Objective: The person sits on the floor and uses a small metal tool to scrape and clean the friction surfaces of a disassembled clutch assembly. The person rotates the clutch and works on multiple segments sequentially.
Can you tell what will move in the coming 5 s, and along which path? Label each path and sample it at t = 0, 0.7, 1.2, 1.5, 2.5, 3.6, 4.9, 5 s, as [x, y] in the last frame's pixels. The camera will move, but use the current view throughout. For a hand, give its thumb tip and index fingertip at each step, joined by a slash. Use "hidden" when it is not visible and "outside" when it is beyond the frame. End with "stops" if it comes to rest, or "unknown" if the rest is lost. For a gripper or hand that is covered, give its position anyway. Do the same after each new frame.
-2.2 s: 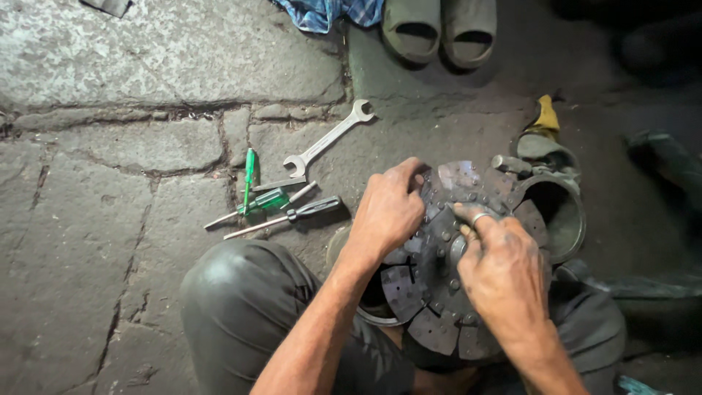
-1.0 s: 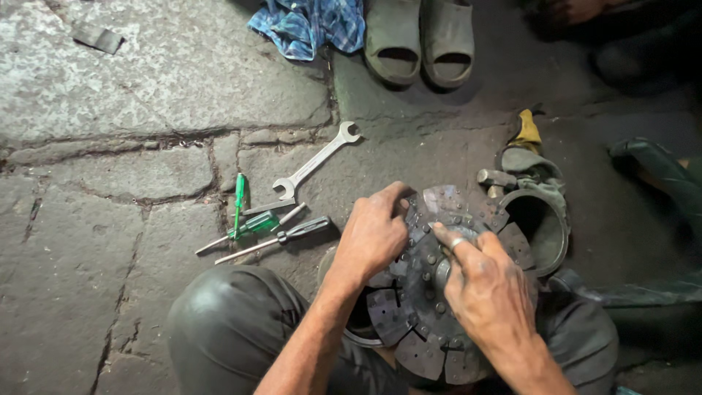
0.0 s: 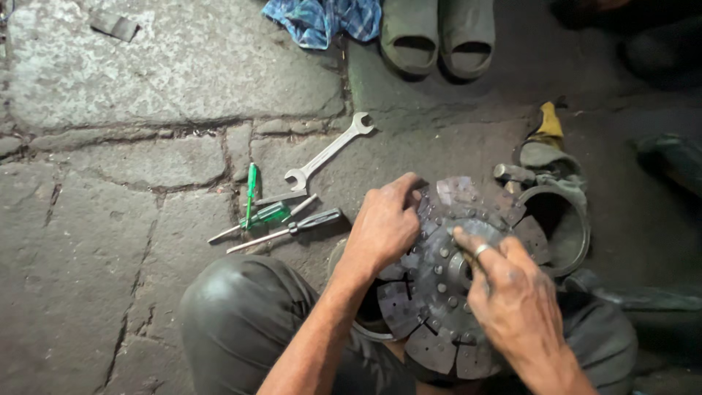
round segmented clutch disc: [462, 273] [461, 271] [462, 273] [467, 270] [468, 263] [445, 187] [421, 259] [422, 259]
small green-handled metal scraper: [462, 246] [453, 230] [461, 242] [484, 251] [479, 244] [562, 300] [468, 346] [466, 340]
left hand: [411, 198]/[421, 181] [411, 199]/[421, 183] [412, 196]/[416, 184] [411, 202]/[412, 189] [399, 221]/[402, 193] [415, 187]/[420, 166] [427, 223]/[423, 183] [431, 222]/[428, 181]
right hand: [475, 264]/[455, 227] [474, 252]/[450, 217] [487, 270]/[464, 234] [501, 276]/[475, 240] [492, 265]/[481, 238] [575, 327]/[571, 295] [473, 364]/[465, 330] [473, 360]/[465, 325]

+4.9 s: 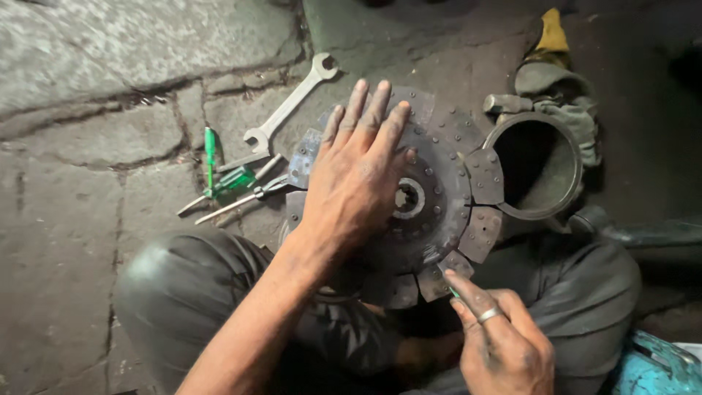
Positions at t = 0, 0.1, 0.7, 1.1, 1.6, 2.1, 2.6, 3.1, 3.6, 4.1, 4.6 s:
round segmented clutch disc: [399, 197] [401, 198] [415, 191] [412, 193] [416, 192] [420, 196] [421, 195] [416, 195] [414, 196] [414, 214] [415, 233]
small green-handled metal scraper: [454, 291] [452, 285] [456, 288] [463, 270] [460, 274] [456, 272] [451, 271] [455, 259] [451, 259] [472, 253] [464, 287]
left hand: [409, 153]/[403, 100] [413, 151]/[409, 96] [441, 154]/[436, 99] [440, 155]/[433, 107] [441, 156]/[434, 112] [444, 157]/[438, 113] [442, 154]/[436, 113] [442, 155]/[435, 114] [439, 156]/[436, 113] [400, 141]/[401, 103] [455, 109]/[450, 89]
right hand: [459, 309]/[452, 274] [459, 305]/[452, 270] [464, 303]/[452, 260] [472, 307]/[453, 256] [465, 298]/[450, 253] [460, 288]/[452, 254] [450, 292]/[441, 255] [459, 273]/[452, 239] [456, 269]/[449, 232] [484, 272]/[467, 242] [485, 299]/[471, 282]

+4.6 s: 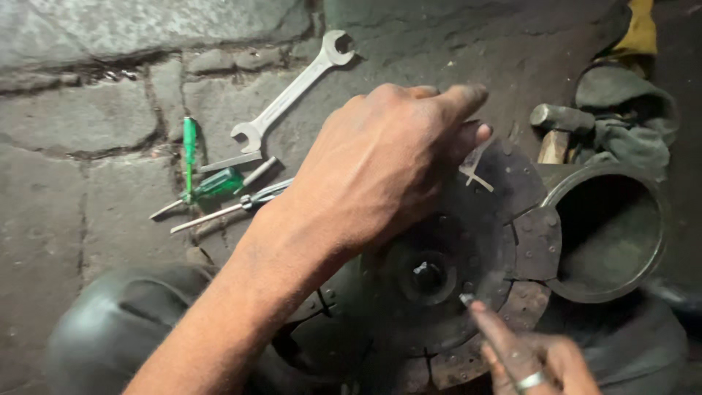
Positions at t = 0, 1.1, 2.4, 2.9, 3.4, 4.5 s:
round segmented clutch disc: [422, 272] [425, 262] stops
small green-handled metal scraper: [478, 320] [481, 326] [486, 304] [484, 295] [478, 299] [531, 300]
left hand: [478, 126]/[472, 100] [458, 125]/[458, 113] [452, 123]/[452, 114] [455, 120]/[459, 104] [459, 118]/[462, 102] [455, 125]/[456, 104]
right hand: [503, 337]/[487, 315] [487, 353]/[480, 314] [495, 318]/[490, 284] [493, 324]/[478, 275] [493, 330]/[484, 291] [537, 291]/[539, 295]

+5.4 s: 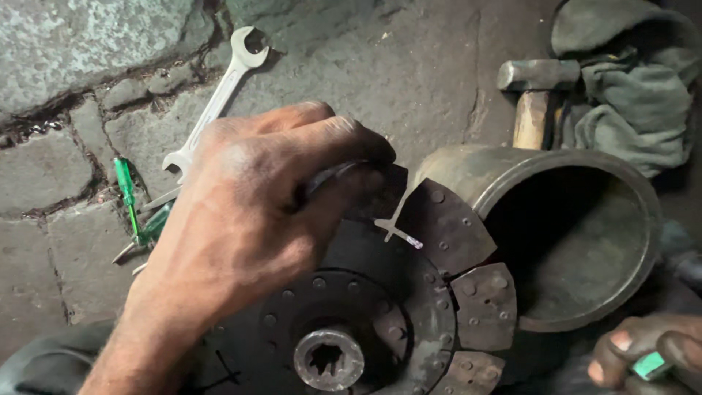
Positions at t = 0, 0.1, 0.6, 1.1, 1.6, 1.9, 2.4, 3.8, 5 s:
round segmented clutch disc: [327, 347] [327, 348] [331, 354] [334, 356] [337, 353] [341, 357] [356, 334] [360, 327] [361, 326]
small green-handled metal scraper: [649, 365] [648, 365] [515, 351] [530, 353] [541, 349] [542, 341] [531, 340] [534, 320] [523, 311]
left hand: [372, 183]/[383, 154] [376, 182]/[383, 153] [375, 184]/[375, 155] [375, 178]/[378, 149] [379, 172]/[383, 146] [388, 175]/[388, 145] [390, 175]/[392, 149] [393, 188]/[398, 164] [390, 185]/[394, 165]
right hand: [586, 346]/[586, 309] [584, 350]/[584, 312] [531, 373]/[525, 345] [550, 378]/[545, 338] [555, 368]/[545, 331] [569, 365]/[554, 327] [544, 357]/[530, 306] [543, 328]/[534, 278] [533, 340]/[520, 290]

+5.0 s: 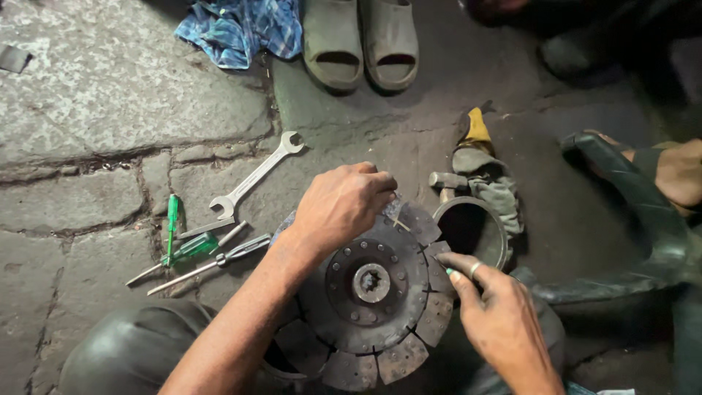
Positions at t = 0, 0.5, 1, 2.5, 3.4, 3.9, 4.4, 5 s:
small green-handled metal scraper: [450, 271] [447, 282] [447, 286] [458, 282] [457, 290] [458, 295] [456, 288] [454, 281]
right hand: [455, 283]/[447, 262] [451, 284]/[443, 261] [449, 279]/[441, 257] [462, 293]/[448, 258] [463, 303]/[449, 272] [462, 303]/[449, 274] stops

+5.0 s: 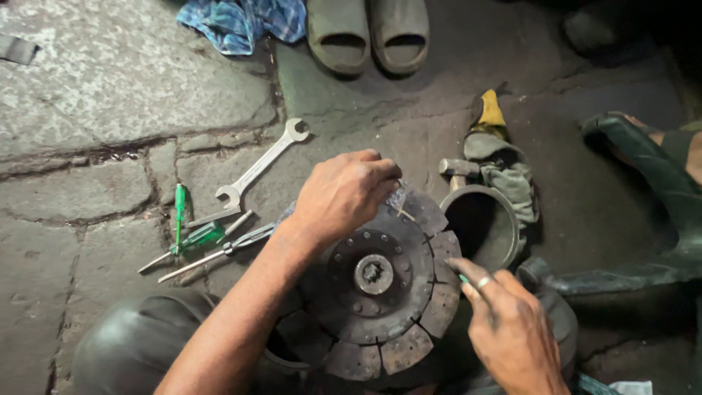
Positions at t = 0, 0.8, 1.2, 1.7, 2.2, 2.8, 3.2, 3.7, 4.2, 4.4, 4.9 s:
small green-handled metal scraper: [463, 278] [470, 278] [471, 276] [473, 276] [474, 278] [472, 271] [472, 260] [471, 271] [473, 274] [475, 277] [462, 292]
left hand: [395, 189]/[393, 180] [398, 190]/[395, 182] [398, 189]/[398, 182] [398, 189]/[396, 184] [387, 193]/[396, 182] [391, 188]/[396, 180] [392, 189]/[398, 181] [394, 196]/[402, 187] stops
right hand: [466, 300]/[455, 264] [468, 282]/[460, 249] [472, 282]/[464, 254] [472, 281]/[466, 251] [476, 284]/[466, 257] [476, 278]/[463, 249] [478, 278]/[465, 251] [477, 286]/[464, 259] [482, 288]/[469, 260] [482, 287]/[469, 259] [466, 299]/[455, 267]

